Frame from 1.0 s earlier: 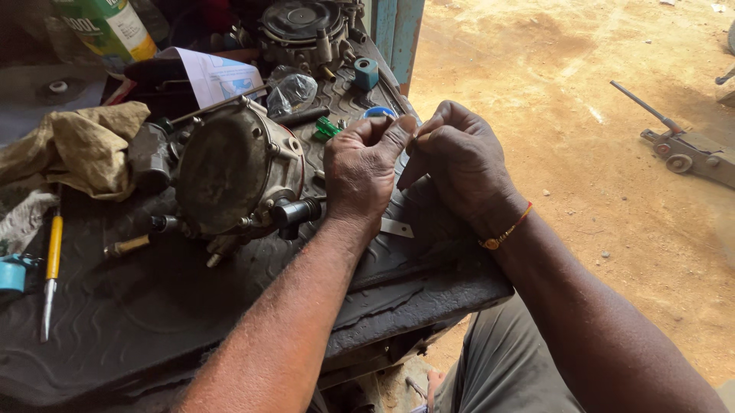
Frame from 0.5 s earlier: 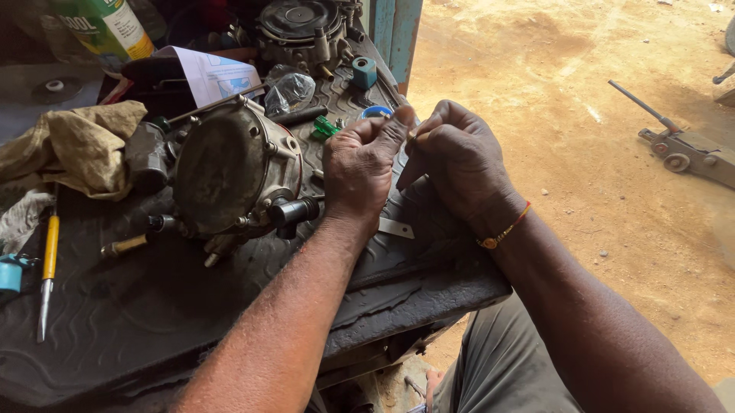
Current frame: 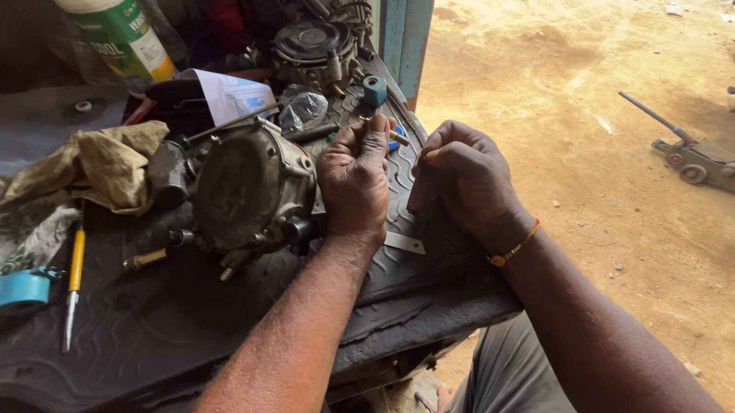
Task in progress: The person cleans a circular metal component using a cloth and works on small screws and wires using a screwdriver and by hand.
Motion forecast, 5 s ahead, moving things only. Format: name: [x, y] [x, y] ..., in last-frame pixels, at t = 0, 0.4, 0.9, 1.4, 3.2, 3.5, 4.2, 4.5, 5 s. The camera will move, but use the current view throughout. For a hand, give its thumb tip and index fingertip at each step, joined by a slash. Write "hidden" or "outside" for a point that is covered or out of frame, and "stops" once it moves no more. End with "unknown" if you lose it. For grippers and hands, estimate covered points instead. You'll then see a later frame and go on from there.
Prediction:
small brass pin: [396, 137] [395, 140] [298, 92] [115, 2] hidden hidden [82, 75] [108, 75] [247, 135]
brown sandpaper piece: [420, 193] [408, 180] [406, 175] [404, 170] [383, 215] stops
tan cloth rag: [101, 164] [101, 164] [101, 164] [101, 164] [202, 141] [197, 174] [182, 265] [158, 264] [208, 312]
left hand: [380, 121]/[392, 126] [379, 125]/[395, 126] [424, 126]/[424, 131] [108, 30]/[89, 1] [101, 93]/[151, 123] [75, 95]/[134, 122] [67, 94]/[99, 103] [93, 89]/[115, 97] [217, 125]/[244, 162]
right hand: [436, 156]/[431, 154] [432, 150]/[423, 146] [441, 137]/[435, 135] [422, 163]/[417, 153] [180, 95]/[206, 96] unknown

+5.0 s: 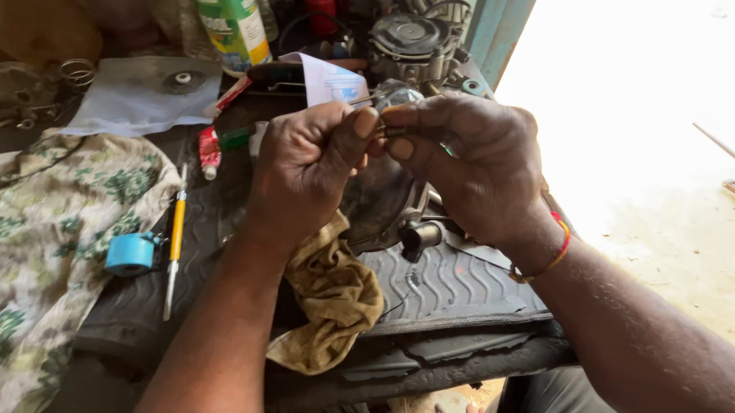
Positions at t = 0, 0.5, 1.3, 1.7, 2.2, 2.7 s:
small brass pin: [388, 131] [498, 134] [418, 129] [399, 130] stops
left hand: [369, 119]/[370, 156] [346, 109]/[336, 116] [408, 142]/[397, 128] [390, 133]/[388, 120] stops
right hand: [398, 146]/[392, 122] [518, 112]/[512, 106] [456, 112]/[446, 112] [492, 102]/[486, 139] [502, 99]/[479, 120] [440, 148]/[411, 132]

